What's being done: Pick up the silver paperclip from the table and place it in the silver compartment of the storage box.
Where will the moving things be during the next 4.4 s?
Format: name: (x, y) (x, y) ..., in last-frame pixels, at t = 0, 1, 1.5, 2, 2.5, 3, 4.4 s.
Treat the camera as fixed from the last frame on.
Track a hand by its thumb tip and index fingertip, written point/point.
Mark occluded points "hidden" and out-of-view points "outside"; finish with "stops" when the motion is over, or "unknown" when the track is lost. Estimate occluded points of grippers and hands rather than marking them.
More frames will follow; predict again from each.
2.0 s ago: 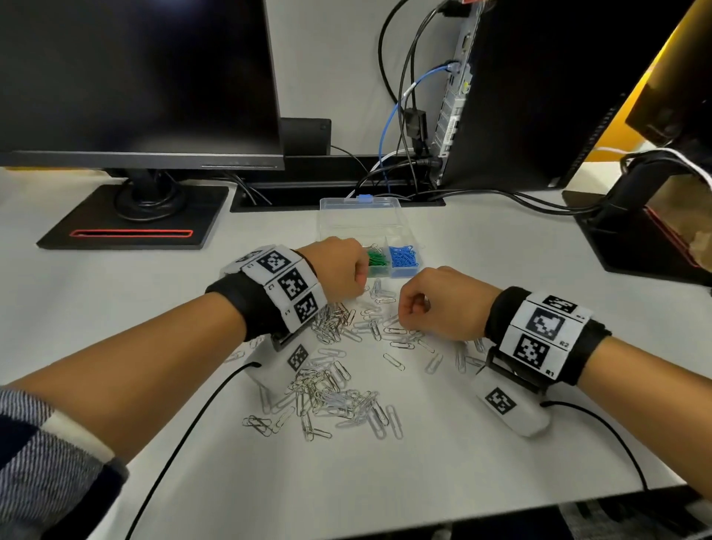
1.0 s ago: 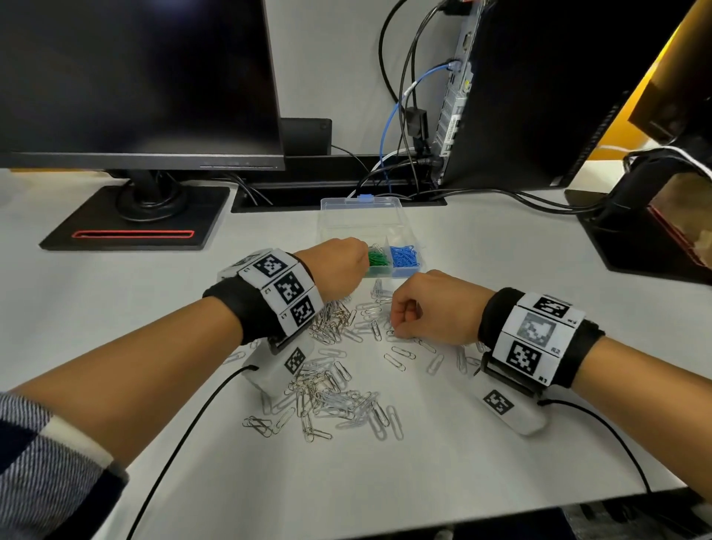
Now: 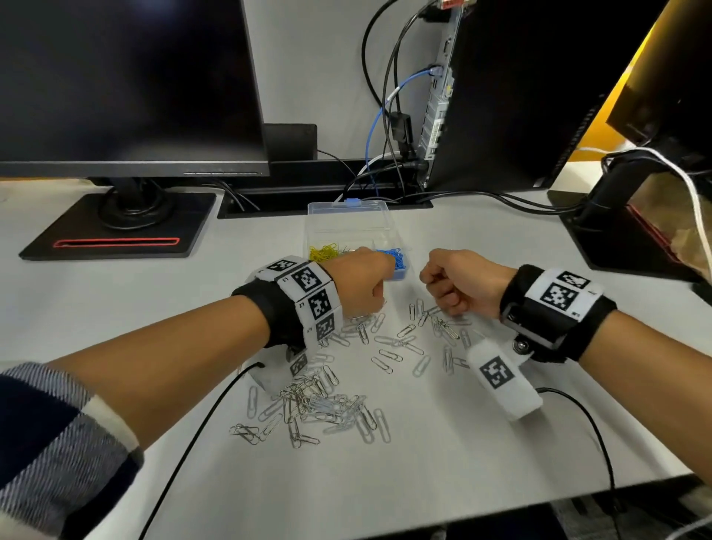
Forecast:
left hand: (376, 285)/(375, 284) (378, 322)/(357, 317) (376, 324)/(371, 322) (347, 256)/(339, 258) (372, 276)/(379, 281) (426, 317)/(409, 312) (418, 270)/(404, 274)
right hand: (427, 269)/(437, 274) (408, 309)/(413, 312) (487, 298)/(504, 306) (487, 287)/(505, 303) (485, 295)/(470, 285) (487, 290)/(502, 302) (441, 334)/(452, 332)

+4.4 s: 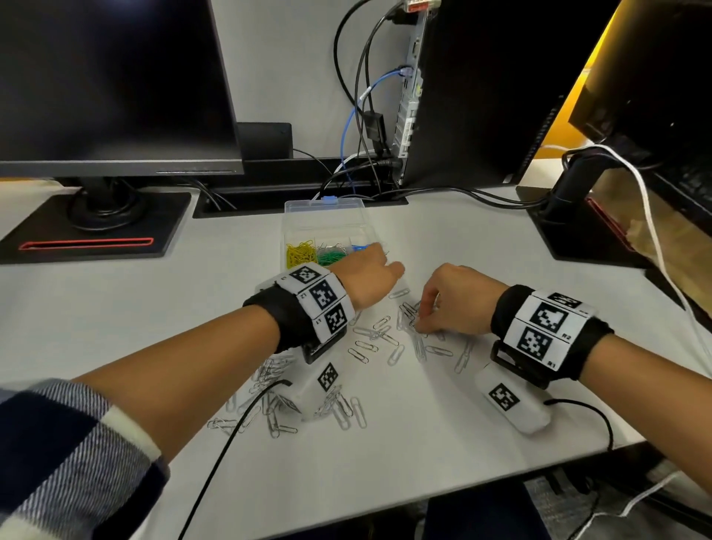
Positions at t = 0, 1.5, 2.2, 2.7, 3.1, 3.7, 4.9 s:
left hand: (392, 264)/(380, 268) (405, 302)/(399, 304) (365, 231)/(362, 245) (392, 312)/(375, 306) (382, 310)/(377, 315) (332, 259)/(329, 260) (319, 320)/(303, 307)
right hand: (415, 325)/(425, 323) (466, 276)/(479, 285) (454, 281)/(456, 278) (409, 317)/(421, 333) (386, 337)/(398, 326) (427, 286)/(432, 294) (354, 349)/(364, 347)

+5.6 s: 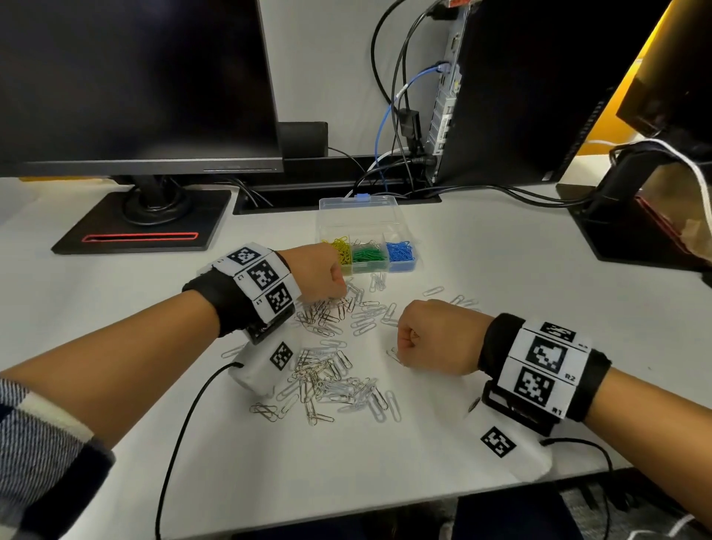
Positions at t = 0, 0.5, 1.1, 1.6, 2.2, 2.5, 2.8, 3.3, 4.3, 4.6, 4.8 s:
left hand: (344, 285)/(330, 296) (330, 248)/(329, 248) (328, 230)/(330, 240) (354, 289)/(349, 291) (376, 292)/(368, 289) (372, 295)/(363, 298) (350, 249)/(341, 253) (303, 235)/(288, 248) (341, 306)/(337, 304) (334, 291)/(332, 291) (340, 309)/(336, 297)
right hand: (399, 350)/(414, 357) (424, 281)/(433, 285) (434, 295)/(442, 289) (448, 298)/(446, 298) (424, 285)/(443, 274) (432, 254)/(446, 264) (449, 253)/(463, 256) (379, 270)/(375, 271) (350, 307)/(353, 302) (347, 298)/(346, 295) (348, 305)/(347, 298)

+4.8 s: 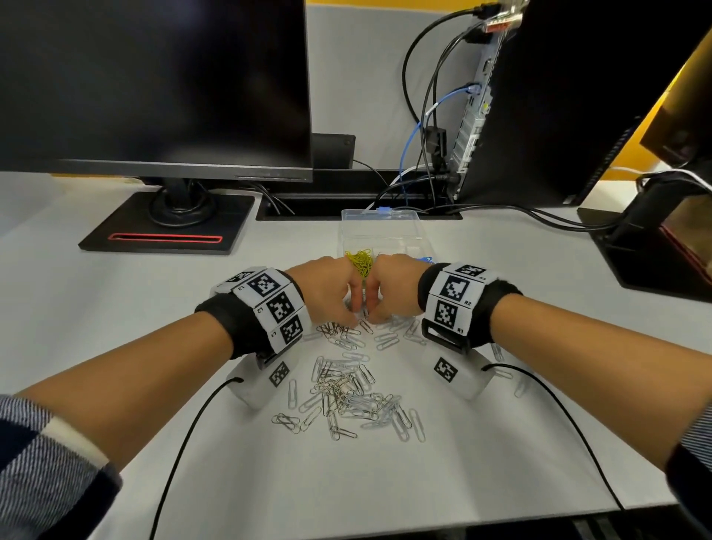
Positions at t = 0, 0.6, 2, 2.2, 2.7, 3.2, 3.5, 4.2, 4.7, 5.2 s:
left hand: (363, 322)/(359, 310) (376, 326)/(374, 319) (351, 312)/(348, 311) (346, 312)/(334, 306) (347, 319)/(331, 309) (326, 288)/(317, 292) (329, 293)/(316, 298) (344, 304)/(341, 304) (352, 305)/(347, 305) (336, 260)/(323, 260)
right hand: (370, 319)/(369, 311) (435, 278)/(452, 279) (358, 304)/(378, 296) (360, 308)/(375, 302) (349, 313)/(359, 311) (362, 301)/(360, 304) (352, 309)/(349, 306) (363, 299)/(365, 303) (367, 319)/(373, 317) (414, 268)/(423, 273)

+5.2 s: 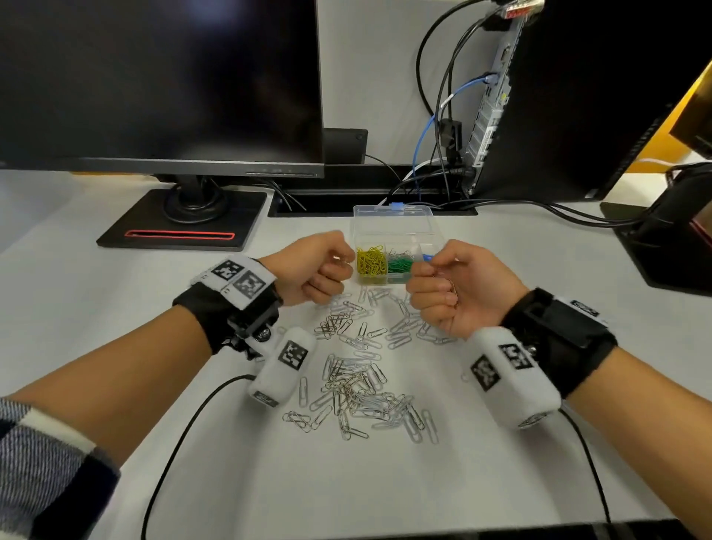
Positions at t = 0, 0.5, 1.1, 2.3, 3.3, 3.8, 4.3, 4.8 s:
bunch of silver paperclips: hidden (427, 300) hidden hidden hidden hidden (452, 309) hidden
left hand: (348, 258)/(335, 257) (330, 239)/(330, 259) (330, 321)/(337, 322) (342, 281)/(331, 293) (338, 258)/(344, 263) (369, 285)/(334, 309) (337, 270)/(346, 267) (365, 286)/(338, 297)
right hand: (428, 265)/(437, 271) (389, 284)/(374, 293) (362, 331)/(353, 320) (378, 275)/(396, 282) (401, 279)/(407, 281) (417, 281)/(434, 292) (429, 299)/(422, 277) (429, 295)/(428, 294)

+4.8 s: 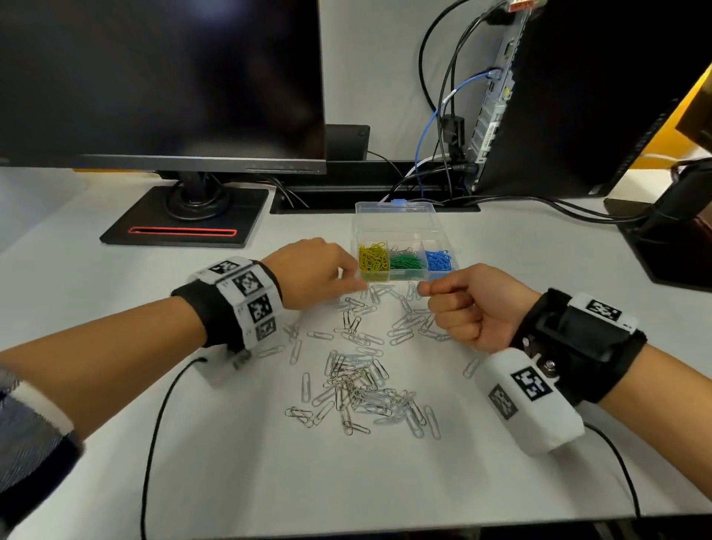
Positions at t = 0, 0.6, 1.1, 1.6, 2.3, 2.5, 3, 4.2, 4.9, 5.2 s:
bunch of silver paperclips: hidden hidden hidden hidden (353, 234) (354, 240) (356, 253) hidden (362, 292) (359, 291)
left hand: (367, 282)/(340, 293) (354, 313)/(358, 316) (354, 315)/(348, 314) (368, 252)/(350, 253) (378, 213)/(355, 236) (388, 220)/(360, 237) (384, 219)/(385, 226) (401, 256)/(397, 273) (363, 276)/(390, 280) (380, 279)/(396, 285)
right hand: (431, 291)/(430, 290) (428, 289)/(426, 292) (429, 290)/(429, 291) (431, 275)/(429, 275) (428, 259)/(431, 260) (429, 258)/(432, 259) (427, 253)/(429, 254) (463, 293)/(430, 272) (435, 285)/(413, 271) (412, 276)/(404, 278)

